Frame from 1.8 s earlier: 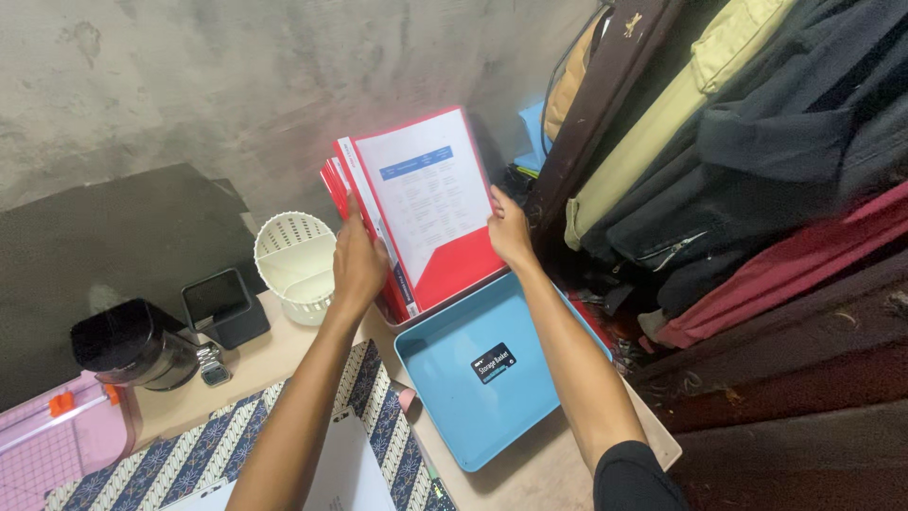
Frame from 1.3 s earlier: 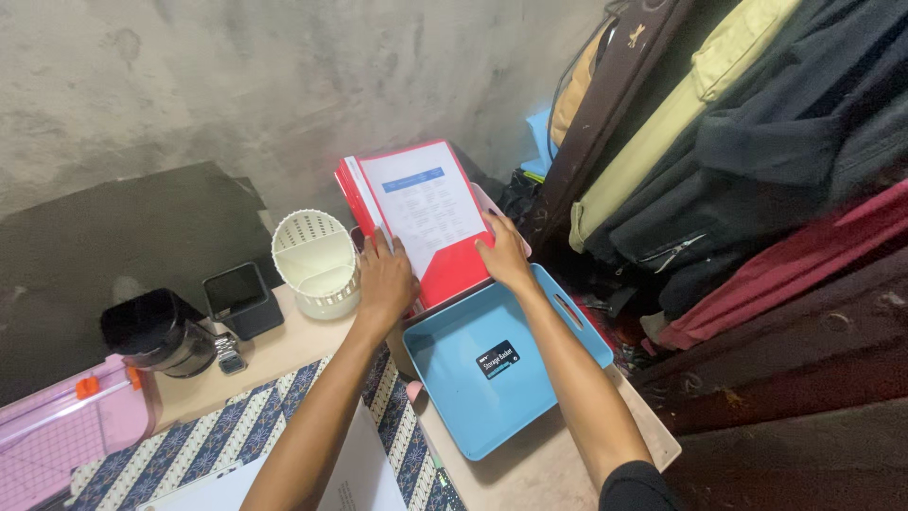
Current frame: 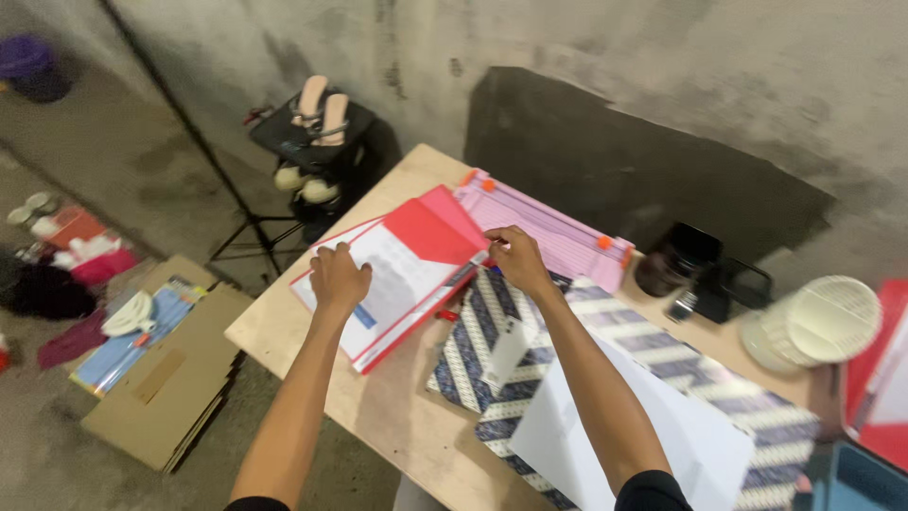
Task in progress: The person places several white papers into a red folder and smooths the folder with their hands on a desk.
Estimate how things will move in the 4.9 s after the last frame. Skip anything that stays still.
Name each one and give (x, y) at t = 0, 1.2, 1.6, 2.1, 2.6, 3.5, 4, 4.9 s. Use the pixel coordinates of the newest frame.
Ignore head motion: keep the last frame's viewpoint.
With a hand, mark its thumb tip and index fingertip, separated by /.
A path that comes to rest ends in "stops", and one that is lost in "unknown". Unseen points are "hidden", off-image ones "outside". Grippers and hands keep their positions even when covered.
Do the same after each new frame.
red folder with clear cover: (402, 277) (417, 249) (539, 246) (733, 209) (653, 367) (659, 377) (650, 369) (650, 371)
left hand: (368, 268)/(345, 250) (351, 260)/(311, 256) (465, 246)/(428, 216) (664, 255)/(653, 238) (622, 337)/(613, 276) (660, 333)/(660, 330) (492, 266)/(493, 236) (636, 361)/(617, 308)
right hand: (491, 247)/(487, 234) (484, 227)/(489, 208) (624, 275)/(630, 258) (793, 353)/(772, 313) (744, 375)/(730, 349) (714, 391)/(718, 361) (710, 392)/(729, 358) (700, 392)/(755, 364)

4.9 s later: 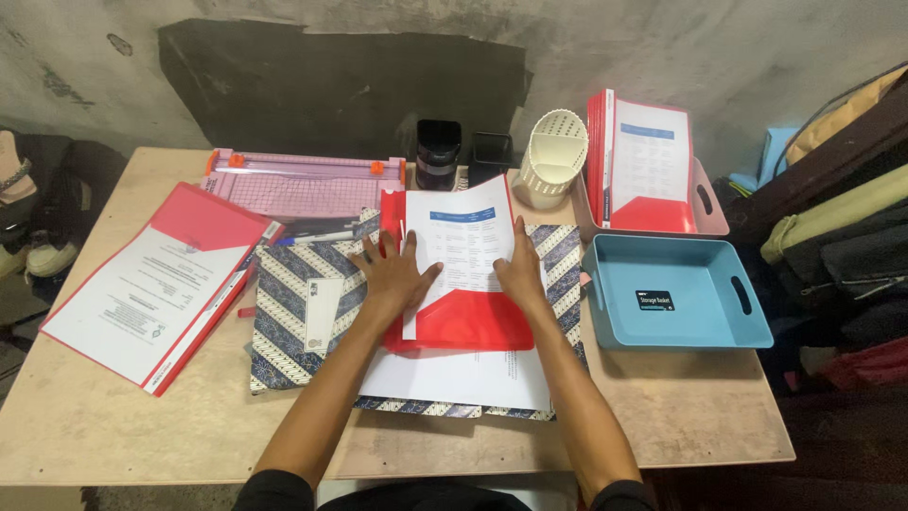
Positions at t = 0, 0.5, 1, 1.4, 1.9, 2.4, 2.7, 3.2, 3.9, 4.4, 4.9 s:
red folder with clear cover: (458, 267) (454, 272) (454, 283) (455, 293) (455, 296) (459, 297) (459, 294) (454, 292) (451, 294) (454, 290) (461, 293)
left hand: (440, 266)/(408, 230) (447, 271)/(443, 227) (458, 285)/(453, 249) (452, 262)/(450, 247) (460, 251)/(456, 223) (460, 248)/(413, 209) (457, 239)/(422, 201) (458, 274)/(445, 246) (433, 262)/(414, 222) (445, 266)/(436, 238) (452, 256)/(445, 219)
right hand: (501, 261)/(525, 216) (478, 253)/(477, 221) (475, 276)/(471, 259) (466, 266)/(467, 246) (464, 250)/(464, 225) (480, 248)/(492, 222) (487, 249)/(504, 222) (464, 271)/(467, 245) (467, 263)/(481, 235) (452, 265)/(458, 238) (483, 250)/(495, 222)

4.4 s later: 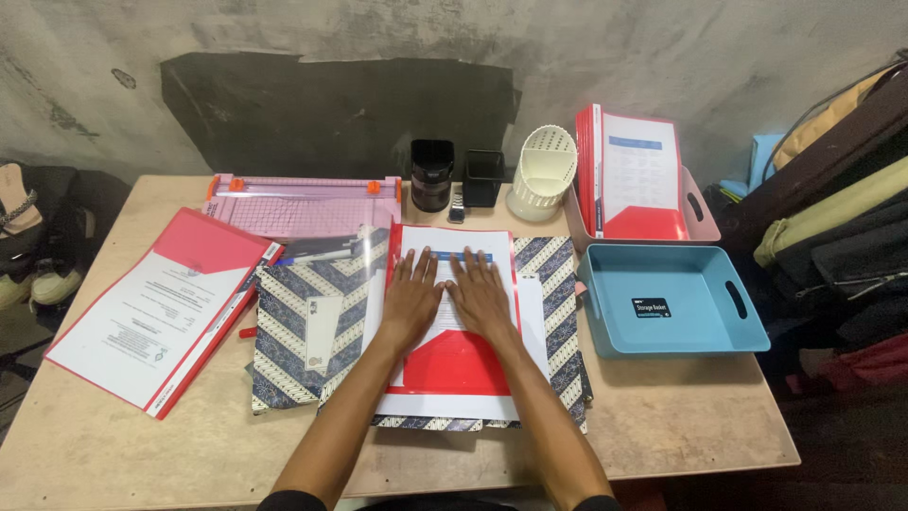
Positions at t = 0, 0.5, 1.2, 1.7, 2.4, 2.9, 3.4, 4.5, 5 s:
red folder with clear cover: (453, 307) (460, 309) (457, 312) (450, 310) (453, 313) (454, 311) (447, 310) (431, 317) (431, 317)
left hand: (443, 283)/(434, 255) (450, 273)/(443, 237) (457, 268)/(412, 228) (325, 254)/(283, 240) (469, 251)/(456, 225) (424, 288)/(412, 258) (428, 265)/(424, 235) (440, 281)/(436, 252) (413, 276)/(389, 243)
right hand: (450, 281)/(456, 255) (481, 265)/(492, 238) (477, 270)/(494, 244) (480, 274)/(498, 250) (520, 247)/(512, 238) (488, 292)/(483, 264) (492, 270)/(505, 218) (448, 285)/(448, 257) (471, 285)/(488, 253)

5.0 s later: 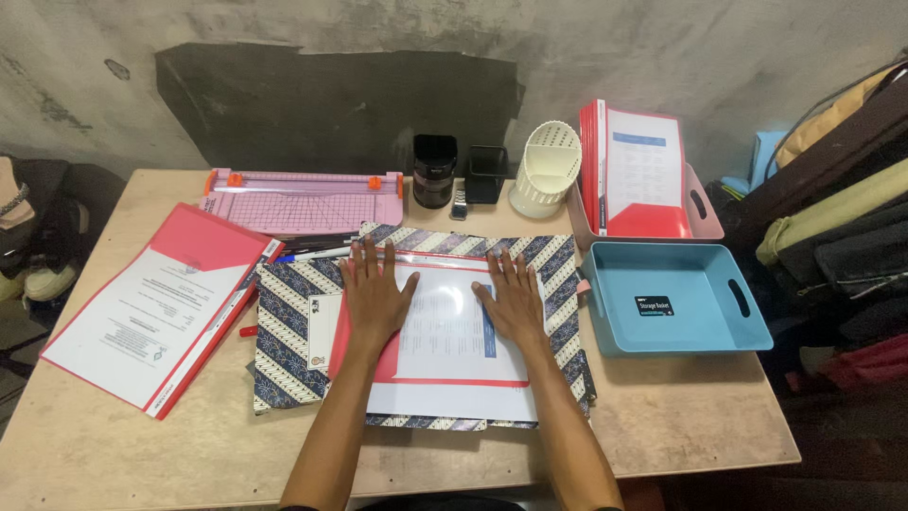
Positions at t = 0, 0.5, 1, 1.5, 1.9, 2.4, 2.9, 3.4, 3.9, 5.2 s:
red folder with clear cover: (434, 317) (438, 294) (439, 288) (441, 289) (437, 291) (442, 288) (446, 234) (446, 276) (449, 269) (446, 294)
left hand: (416, 275)/(393, 242) (421, 256)/(394, 225) (438, 267)/(430, 235) (433, 286)/(417, 252) (410, 281)/(370, 252) (362, 263)/(345, 234) (352, 235)/(353, 229) (370, 256)/(383, 247) (452, 283)/(443, 255) (443, 268)/(438, 242)
right hand: (475, 285)/(492, 253) (476, 266)/(497, 237) (464, 271)/(472, 247) (459, 287)/(469, 259) (475, 291)/(490, 260) (514, 281)/(540, 252) (538, 249)/(538, 232) (530, 264)/(518, 250) (454, 281)/(456, 258) (451, 267)/(454, 245)

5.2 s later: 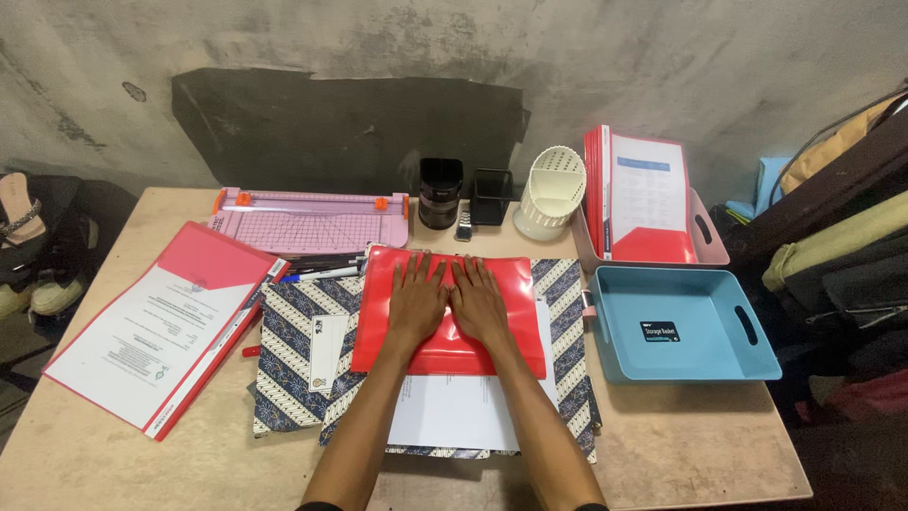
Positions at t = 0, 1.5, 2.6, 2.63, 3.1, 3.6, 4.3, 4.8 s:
red folder with clear cover: (448, 312) (448, 299) (443, 308) (443, 308) (443, 309) (427, 309) (439, 306) (452, 301)
left hand: (446, 287)/(441, 260) (372, 264)/(358, 254) (356, 292)/(379, 278) (360, 287)/(381, 272) (448, 286)/(444, 260) (436, 289)/(392, 249) (426, 266)/(424, 231) (405, 290)/(398, 258)
right hand: (453, 286)/(457, 263) (518, 271)/(520, 262) (549, 311)/(524, 300) (548, 305)/(525, 293) (453, 289)/(451, 261) (469, 289)/(494, 256) (496, 276)/(520, 229) (511, 279)/(531, 243)

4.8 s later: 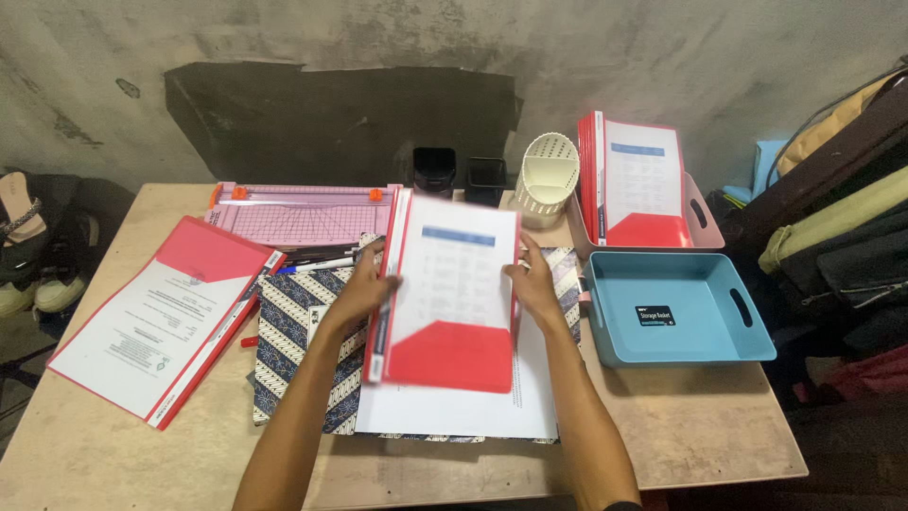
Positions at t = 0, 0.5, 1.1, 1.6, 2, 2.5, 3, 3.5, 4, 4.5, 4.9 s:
red folder with clear cover: (448, 291) (451, 309) (455, 310) (448, 311) (448, 311) (448, 308) (446, 249) (452, 210) (518, 175) (694, 128) (650, 159)
left hand: (402, 281)/(394, 251) (437, 259)/(431, 227) (447, 267)/(405, 230) (440, 267)/(437, 232) (444, 286)/(430, 253) (429, 282)/(384, 252) (391, 228)/(374, 212) (390, 235)/(385, 220) (453, 215)/(445, 195) (620, 160)/(621, 150) (599, 187)/(599, 175)
right hand: (505, 267)/(524, 232) (475, 268)/(489, 236) (464, 267)/(473, 241) (459, 277)/(466, 249) (453, 291)/(463, 262) (475, 288)/(499, 256) (491, 263)/(514, 231) (507, 237)/(513, 216) (574, 230)/(583, 206) (745, 188)/(751, 178) (699, 204)/(704, 192)

